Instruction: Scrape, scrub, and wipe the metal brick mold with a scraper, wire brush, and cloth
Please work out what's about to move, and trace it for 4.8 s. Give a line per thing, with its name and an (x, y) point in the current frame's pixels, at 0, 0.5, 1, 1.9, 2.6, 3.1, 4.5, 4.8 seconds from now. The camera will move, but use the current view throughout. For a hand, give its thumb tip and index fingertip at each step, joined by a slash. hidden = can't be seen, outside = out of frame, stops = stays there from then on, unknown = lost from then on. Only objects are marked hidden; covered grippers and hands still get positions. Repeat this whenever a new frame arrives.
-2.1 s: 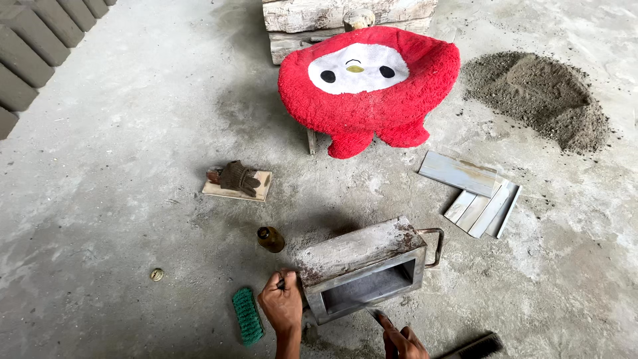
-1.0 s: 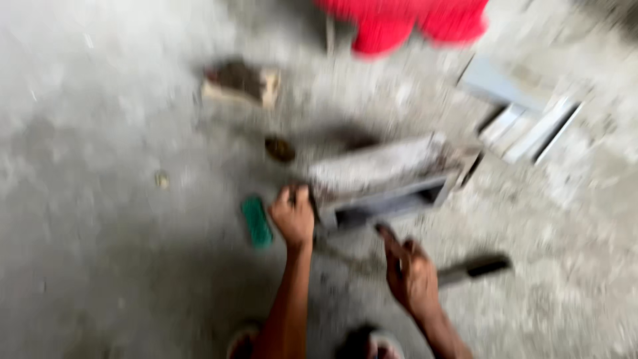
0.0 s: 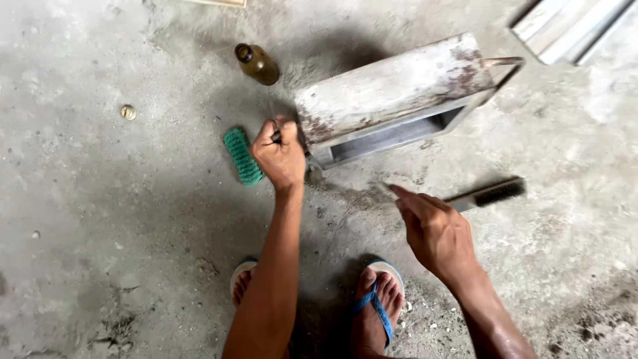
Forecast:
metal brick mold: (394, 100) (481, 85) (451, 72) (475, 78) (483, 121) (376, 128) (407, 97) (409, 98)
metal scraper: (391, 189) (435, 170) (404, 123) (420, 135) (446, 203) (421, 231) (347, 149) (355, 152)
left hand: (284, 118)/(290, 140) (558, 10)/(456, 52) (393, 57)/(370, 91) (470, 80)/(422, 104) (573, 69)/(457, 123) (511, 111)/(533, 92) (280, 125)/(290, 142) (286, 130)/(294, 147)
right hand: (399, 207)/(390, 194) (447, 198)/(448, 184) (413, 134)/(411, 100) (419, 144)/(417, 128) (461, 227)/(466, 200) (436, 257)/(437, 233) (351, 160)/(355, 172) (354, 158)/(370, 177)

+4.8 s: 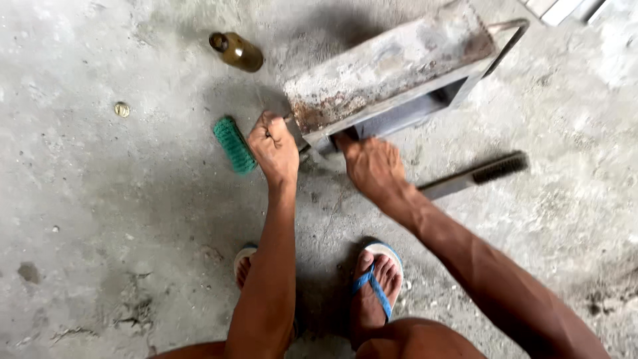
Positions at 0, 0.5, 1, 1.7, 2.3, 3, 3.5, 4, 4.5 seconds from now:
metal brick mold: (389, 78) (384, 76) (374, 81) (376, 109) (396, 107) (358, 95) stops
metal scraper: (346, 136) (344, 137) (380, 190) (351, 211) stops
left hand: (272, 118)/(282, 135) (263, 112)/(275, 130) (264, 95)/(277, 115) (263, 77)/(272, 96) (276, 92)/(280, 100) (214, 76)/(208, 69) (207, 75)/(205, 69) (162, 0)/outside outside
right hand: (341, 144)/(359, 162) (351, 156)/(341, 153) (381, 209)/(378, 196) (517, 77)/(498, 94) (533, 79)/(531, 63) (387, 174)/(384, 160) (374, 175)/(370, 162) outside outside

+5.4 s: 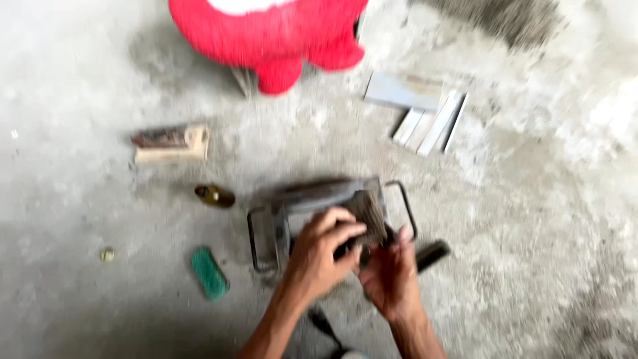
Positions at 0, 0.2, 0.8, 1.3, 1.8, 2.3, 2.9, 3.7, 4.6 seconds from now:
metal brick mold: (324, 204) (324, 204) (352, 224) (366, 237) (375, 239) (372, 232) (367, 239) (363, 235) (324, 199)
brown cloth glove: (369, 224) (369, 234) (377, 267) (318, 265) (315, 273) (302, 261) (347, 265) (335, 265) (325, 249)
left hand: (360, 245)/(364, 226) (308, 220)/(309, 206) (256, 203)/(255, 220) (258, 212)/(262, 232) (257, 223)/(262, 241) (258, 214)/(259, 231) (256, 217)/(258, 232) (253, 215)/(263, 237) (284, 198)/(283, 183)
right hand: (405, 227)/(366, 215) (381, 238)/(390, 244) (382, 268)/(378, 255) (312, 291)/(306, 265) (318, 288)/(304, 277) (306, 279)/(302, 270) (349, 266)/(345, 264) (337, 265)/(344, 266) (323, 240)/(326, 246)

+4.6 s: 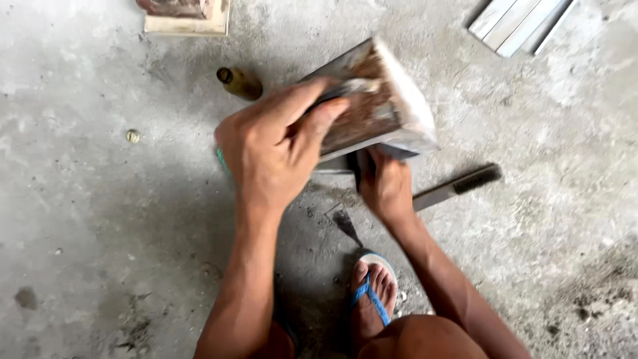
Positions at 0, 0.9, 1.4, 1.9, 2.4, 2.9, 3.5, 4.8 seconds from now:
metal brick mold: (364, 105) (420, 109) (460, 114) (450, 123) (419, 108) (346, 134) (365, 125) (360, 103)
brown cloth glove: (361, 166) hidden hidden (385, 175) (419, 220) (428, 236) (346, 181) (321, 162)
left hand: (335, 105)/(333, 83) (449, 124)/(438, 82) (483, 123)/(472, 83) (489, 94)/(467, 72) (387, 103)/(379, 97) (488, 97)/(488, 77) (269, 147)/(270, 149) (264, 125)/(273, 143)
right hand: (362, 156)/(364, 163) (372, 176)/(374, 185) (375, 187)/(382, 199) (389, 183)/(379, 179) (438, 214)/(421, 211) (454, 240)/(429, 222) (339, 161)/(347, 172) (317, 161)/(330, 165)

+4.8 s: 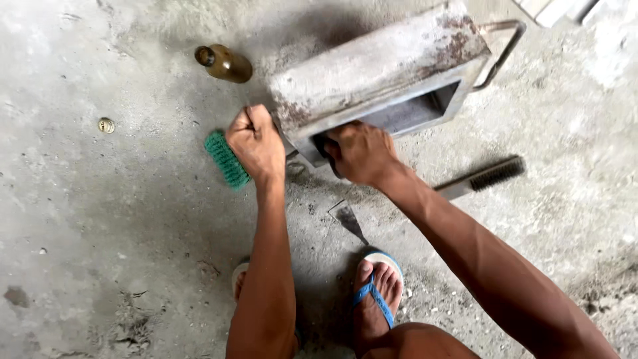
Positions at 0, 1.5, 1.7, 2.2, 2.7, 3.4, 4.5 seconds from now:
metal brick mold: (377, 85) (386, 89) (386, 92) (395, 107) (459, 116) (448, 88) (502, 127)
brown cloth glove: (327, 150) (371, 132) (337, 144) (369, 145) (356, 147) hidden (365, 126)
left hand: (261, 111)/(272, 132) (266, 112)/(276, 133) (264, 111)/(272, 132) (272, 118)/(277, 146) (471, 86)/(398, 99) (424, 58)/(367, 69) (521, 71)/(489, 26)
right hand: (322, 149)/(336, 153) (358, 108)/(360, 100) (341, 145)/(343, 137) (345, 139)/(348, 125) (355, 89)/(358, 107) (324, 93)/(341, 113) (377, 115)/(372, 111)

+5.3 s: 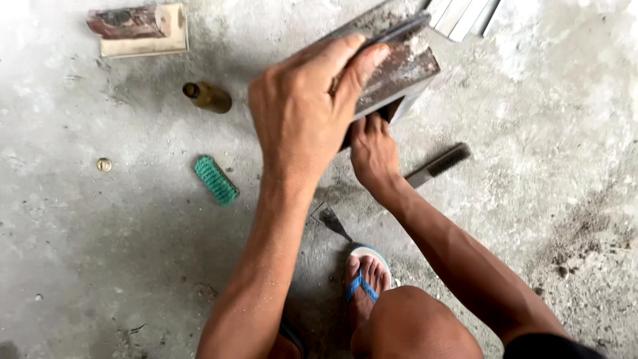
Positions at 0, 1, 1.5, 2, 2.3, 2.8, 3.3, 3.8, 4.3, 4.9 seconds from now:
metal brick mold: (387, 75) (367, 77) (347, 81) (328, 91) (329, 103) (296, 128) (293, 120) (302, 118) stops
brown cloth glove: (349, 135) (326, 137) (347, 142) (351, 141) (342, 140) (343, 148) (346, 82) (347, 65) (290, 144) (323, 160)
left hand: (381, 54)/(363, 37) (350, 55)/(331, 41) (320, 57)/(303, 47) (267, 30)/(272, 59) (246, 71)/(251, 100) (177, 101)/(202, 139) (189, 102)/(201, 139) (215, 101)/(229, 141) (187, 104)/(226, 145) (194, 113)/(227, 150)
right hand: (362, 139)/(360, 121) (333, 126)/(333, 129) (348, 155)/(346, 162) (354, 136)/(349, 147) (330, 153)/(334, 160) (342, 153)/(344, 155) (346, 81)/(345, 87) (336, 64)/(328, 68) (274, 174)/(282, 171) (315, 172)/(323, 178)

